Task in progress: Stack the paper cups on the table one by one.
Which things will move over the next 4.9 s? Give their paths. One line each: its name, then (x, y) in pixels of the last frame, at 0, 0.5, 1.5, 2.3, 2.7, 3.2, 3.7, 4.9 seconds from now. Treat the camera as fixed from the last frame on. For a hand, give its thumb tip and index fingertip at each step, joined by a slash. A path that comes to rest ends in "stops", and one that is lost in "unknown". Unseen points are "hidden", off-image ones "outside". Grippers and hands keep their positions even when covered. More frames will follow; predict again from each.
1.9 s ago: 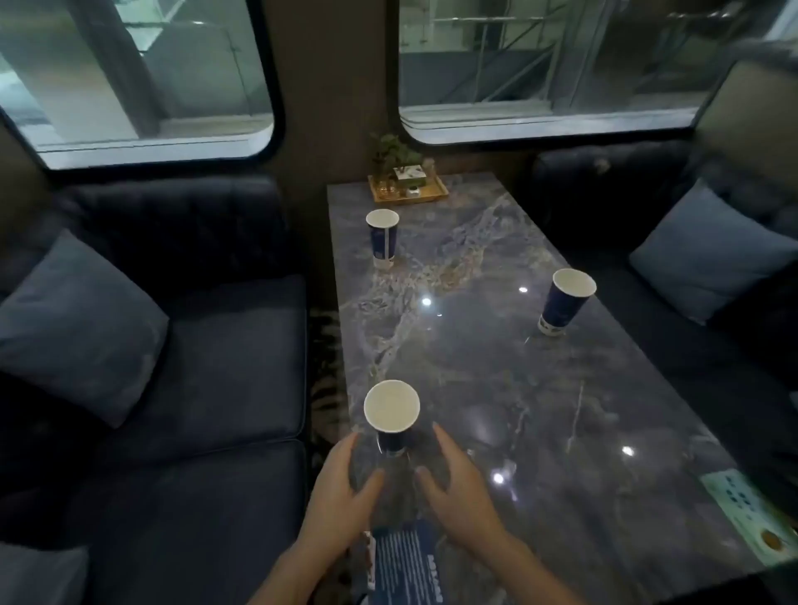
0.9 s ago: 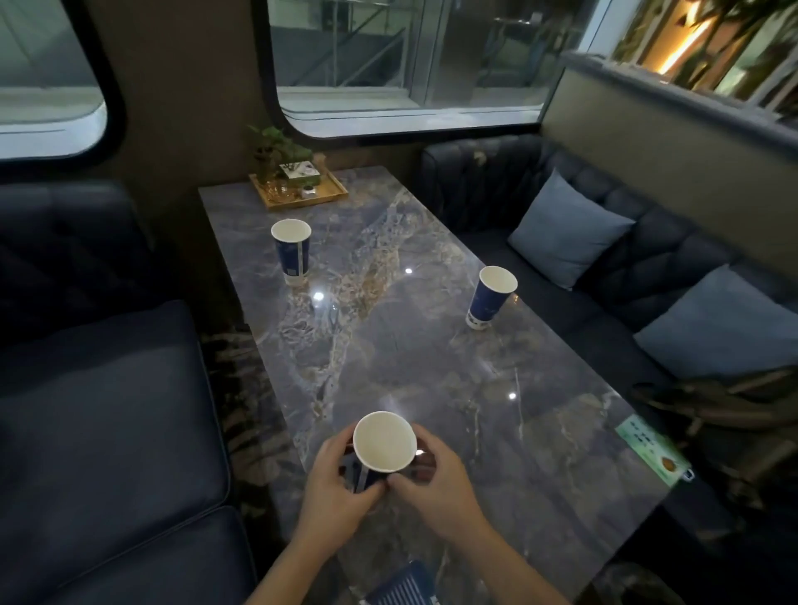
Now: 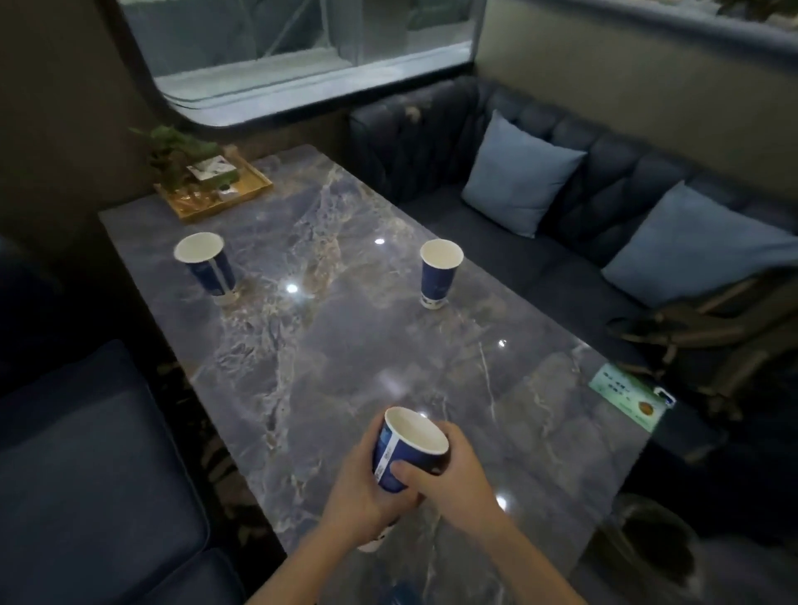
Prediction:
blue paper cup: (401, 464) (375, 442) (299, 339) (290, 301) (289, 299) (274, 300) (261, 301) (261, 305)
blue paper cup: (438, 273) (438, 273) (438, 273) (438, 273) (440, 276) (385, 287) (364, 282) (304, 306)
left hand: (428, 489)/(402, 416) (385, 469)/(395, 391) (312, 358)/(316, 309) (296, 324)/(306, 282) (296, 322)/(304, 282) (281, 320)/(293, 282) (270, 325)/(282, 287) (266, 328)/(290, 291)
right hand: (392, 473)/(418, 433) (367, 434)/(408, 413) (349, 348)/(372, 334) (393, 277)/(411, 265) (401, 278)/(411, 278) (390, 261)/(388, 242) (364, 254)/(370, 232) (290, 296)/(283, 266)

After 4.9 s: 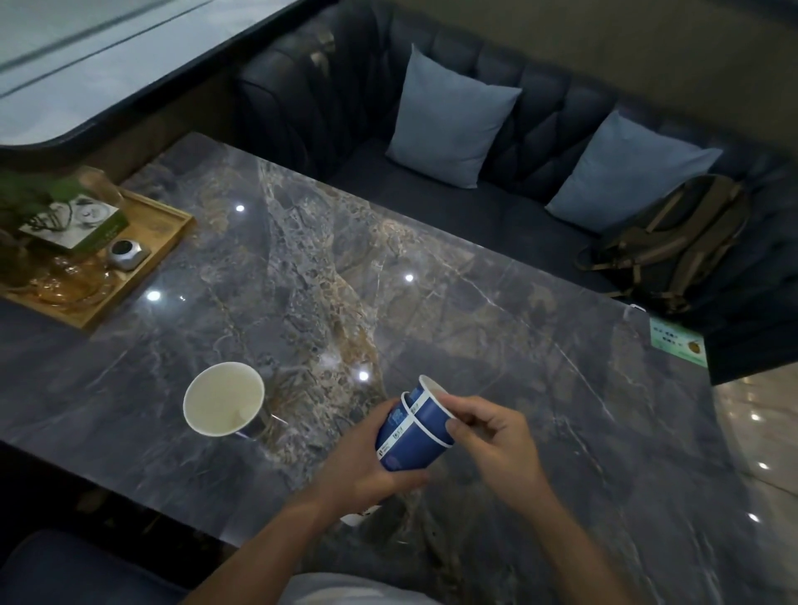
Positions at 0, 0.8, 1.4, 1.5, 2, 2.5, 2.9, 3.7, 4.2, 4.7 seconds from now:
blue paper cup: (401, 449) (401, 456) (374, 462) (363, 463) (292, 494) (239, 536) (243, 525) (363, 483) (384, 499) (417, 493)
blue paper cup: (428, 412) (420, 419) (391, 421) (379, 424) (324, 455) (268, 491) (267, 481) (393, 466) (420, 487) (450, 481)
blue paper cup: (229, 402) (229, 402) (229, 402) (229, 402) (229, 402) (221, 391) (275, 406) (447, 458) (453, 483) (463, 476)
left hand: (426, 477)/(414, 406) (431, 482)/(416, 412) (406, 483)/(387, 417) (394, 487)/(374, 418) (325, 513)/(301, 451) (280, 551)/(246, 505) (283, 539)/(248, 488) (386, 525)/(381, 445) (405, 541)/(408, 448) (444, 531)/(442, 442)
right hand: (448, 424)/(439, 397) (437, 446)/(422, 430) (402, 450)/(382, 432) (388, 452)/(369, 438) (257, 410)/(242, 379) (193, 431)/(176, 395) (269, 393)/(270, 357) (467, 447)/(470, 408) (462, 421)/(456, 454) (467, 424)/(450, 416)

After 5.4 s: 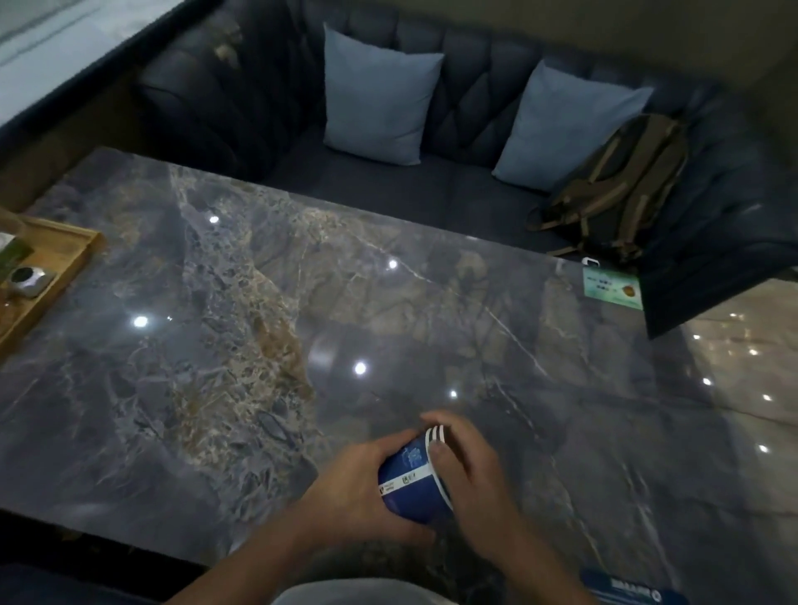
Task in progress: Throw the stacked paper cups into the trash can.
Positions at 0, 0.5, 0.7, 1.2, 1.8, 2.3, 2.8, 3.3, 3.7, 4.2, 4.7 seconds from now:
blue paper cup: (405, 484) (516, 519) (521, 514) (510, 539) (565, 562) outside outside outside outside outside outside
blue paper cup: (438, 459) (530, 481) (536, 482) (542, 514) (586, 534) (751, 593) (780, 591) outside outside outside outside
left hand: (437, 529)/(438, 435) (538, 563)/(539, 458) (542, 559)/(554, 461) outside/(543, 488) outside/(576, 507) outside/(750, 569) outside outside/(785, 525) outside outside outside/(790, 401)
right hand: (432, 440)/(421, 419) (537, 488)/(519, 437) (536, 500)/(527, 436) (525, 525)/(528, 458) (587, 548)/(582, 488) outside/(762, 567) outside/(777, 552) outside outside outside outside

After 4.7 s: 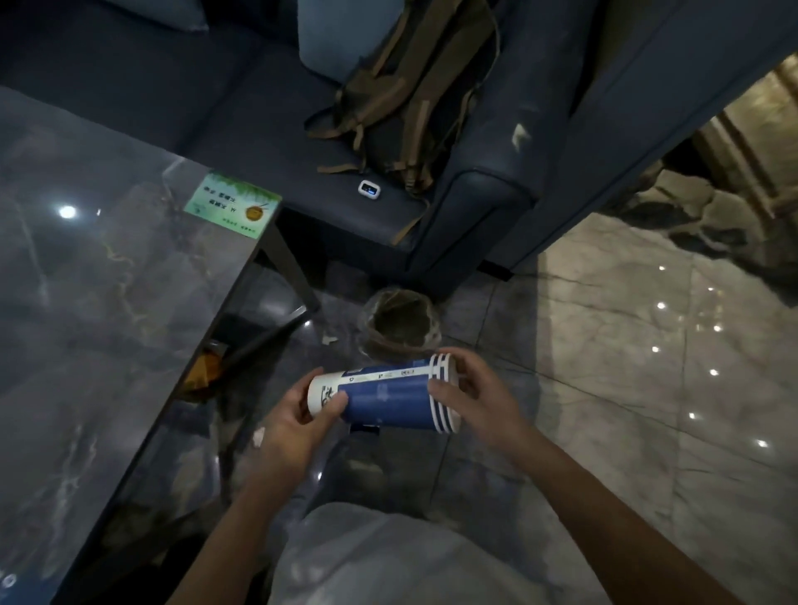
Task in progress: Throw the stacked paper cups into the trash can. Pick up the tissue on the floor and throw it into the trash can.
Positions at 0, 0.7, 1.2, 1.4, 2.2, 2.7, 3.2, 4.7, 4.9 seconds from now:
blue paper cup: (384, 397) (442, 321) (412, 319) (403, 312) (405, 317) (401, 321) (395, 329) hidden hidden
blue paper cup: (449, 389) (475, 299) (435, 304) (424, 299) (411, 303) (413, 315) (401, 327) hidden hidden
left hand: (339, 405)/(331, 379) (392, 365)/(395, 354) (384, 339)/(385, 333) (387, 327)/(380, 318) (414, 324)/(404, 300) (407, 333)/(403, 306) (398, 320)/(399, 313) (320, 404)/(319, 405) (329, 402)/(329, 402)
right hand: (427, 384)/(433, 355) (462, 299)/(454, 283) (422, 305)/(423, 290) (411, 305)/(414, 290) (395, 314)/(401, 297) (407, 332)/(402, 306) (401, 339)/(395, 311) (313, 362)/(312, 358) (331, 355)/(330, 352)

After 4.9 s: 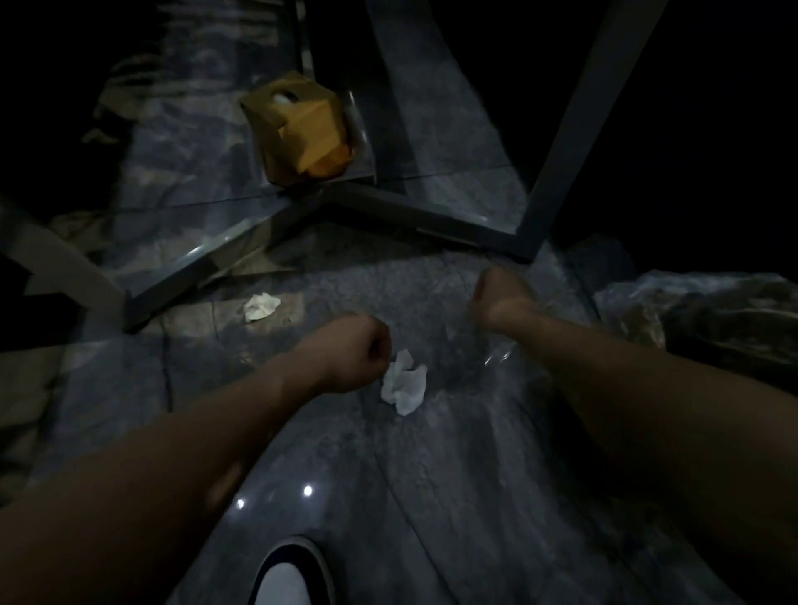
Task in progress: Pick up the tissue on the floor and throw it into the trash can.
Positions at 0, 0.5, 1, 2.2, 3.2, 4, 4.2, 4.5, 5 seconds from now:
large crumpled white tissue: (404, 383) (404, 383) (401, 380) (260, 339) hidden (516, 123) (714, 151) (747, 324) (690, 367)
small crumpled white tissue: hidden hidden (482, 305) (416, 297) (416, 318) (619, 129) outside outside (795, 393)
crumpled white tissue: (261, 307) (261, 307) (261, 307) (261, 307) (284, 335) (567, 74) outside outside (766, 351)
left hand: (380, 361)/(380, 363) (407, 412)/(421, 368) (403, 422)/(419, 378) (272, 336)/(258, 342) (275, 331)/(276, 328) (573, 84)/(557, 77) outside/(783, 122) outside (746, 353)/(735, 347)
right hand: (472, 312)/(477, 307) (478, 336)/(481, 285) (467, 333)/(472, 300) (405, 298)/(402, 298) (413, 318)/(405, 317) (623, 119)/(614, 105) outside outside (795, 384)/(783, 375)

